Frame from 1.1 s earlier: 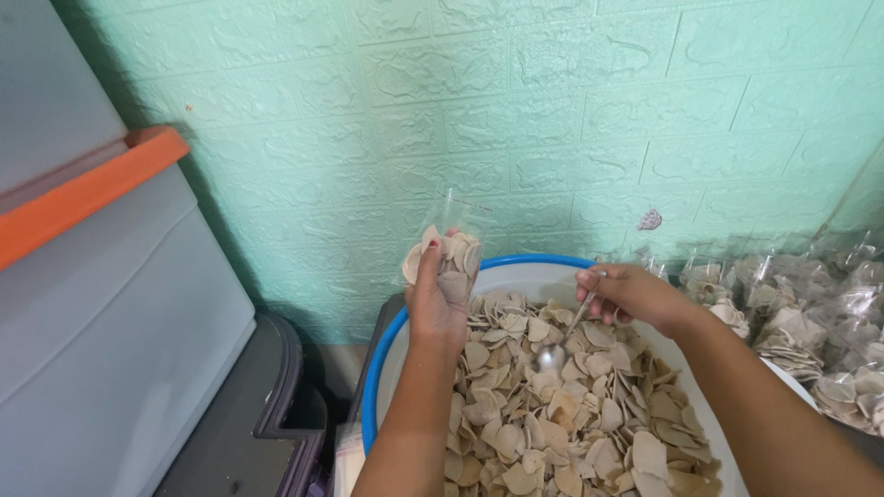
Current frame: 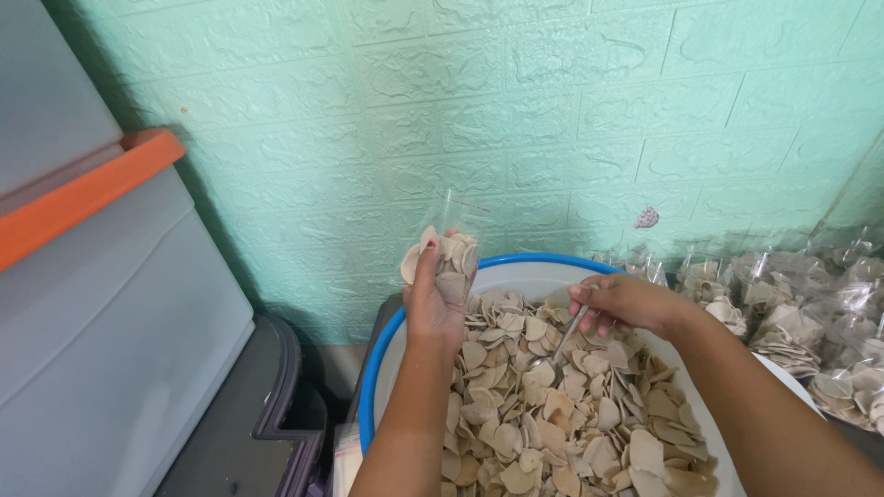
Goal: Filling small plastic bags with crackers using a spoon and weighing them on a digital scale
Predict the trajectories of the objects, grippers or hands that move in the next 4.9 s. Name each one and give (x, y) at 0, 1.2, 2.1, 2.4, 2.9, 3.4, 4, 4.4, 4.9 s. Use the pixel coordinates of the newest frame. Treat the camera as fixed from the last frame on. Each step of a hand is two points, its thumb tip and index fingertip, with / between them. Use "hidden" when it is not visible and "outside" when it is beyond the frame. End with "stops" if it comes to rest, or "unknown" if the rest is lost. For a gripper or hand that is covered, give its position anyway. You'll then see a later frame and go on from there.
metal spoon: (568, 335) (570, 263) (576, 227) hidden hidden hidden hidden hidden hidden
small clear plastic bag of crackers: (446, 260) (447, 266) (459, 266) (462, 265) (502, 274) (822, 405) (767, 350) (776, 402) (775, 401)
left hand: (432, 246)/(434, 237) (403, 253)/(434, 240) (407, 262)/(444, 243) (411, 258)/(451, 235) (455, 249)/(509, 236) (567, 294)/(578, 309) (587, 345)/(593, 334) (592, 357)/(600, 346) (582, 353)/(591, 341)
right hand: (573, 290)/(574, 312) (619, 218)/(603, 244) (634, 205)/(616, 224) (619, 210)/(603, 229) (560, 262)/(540, 239) (850, 346)/(838, 357) (802, 367)/(798, 370) (819, 448)/(810, 435) outside/(847, 455)

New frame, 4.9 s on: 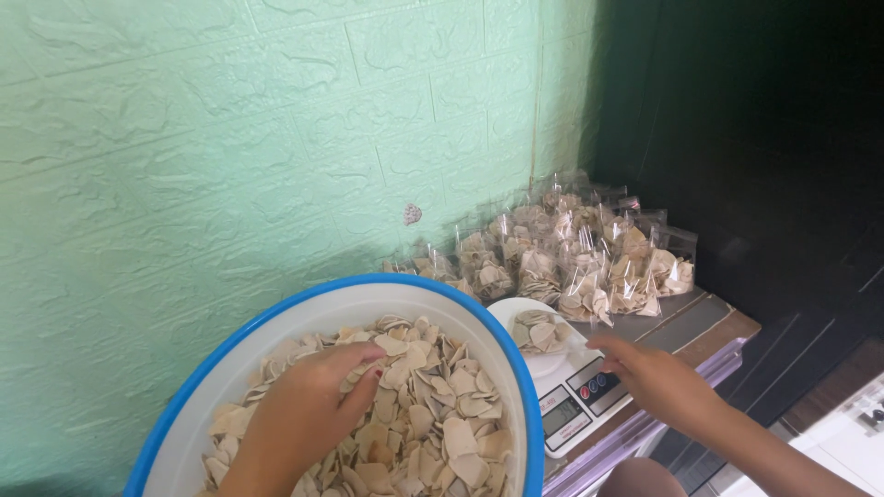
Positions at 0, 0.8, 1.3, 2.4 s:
metal spoon: hidden (642, 337) (618, 321) (607, 320)
right hand: (615, 370)/(593, 347) (664, 318)/(642, 305) (650, 296)/(635, 288) (654, 296)/(636, 295)

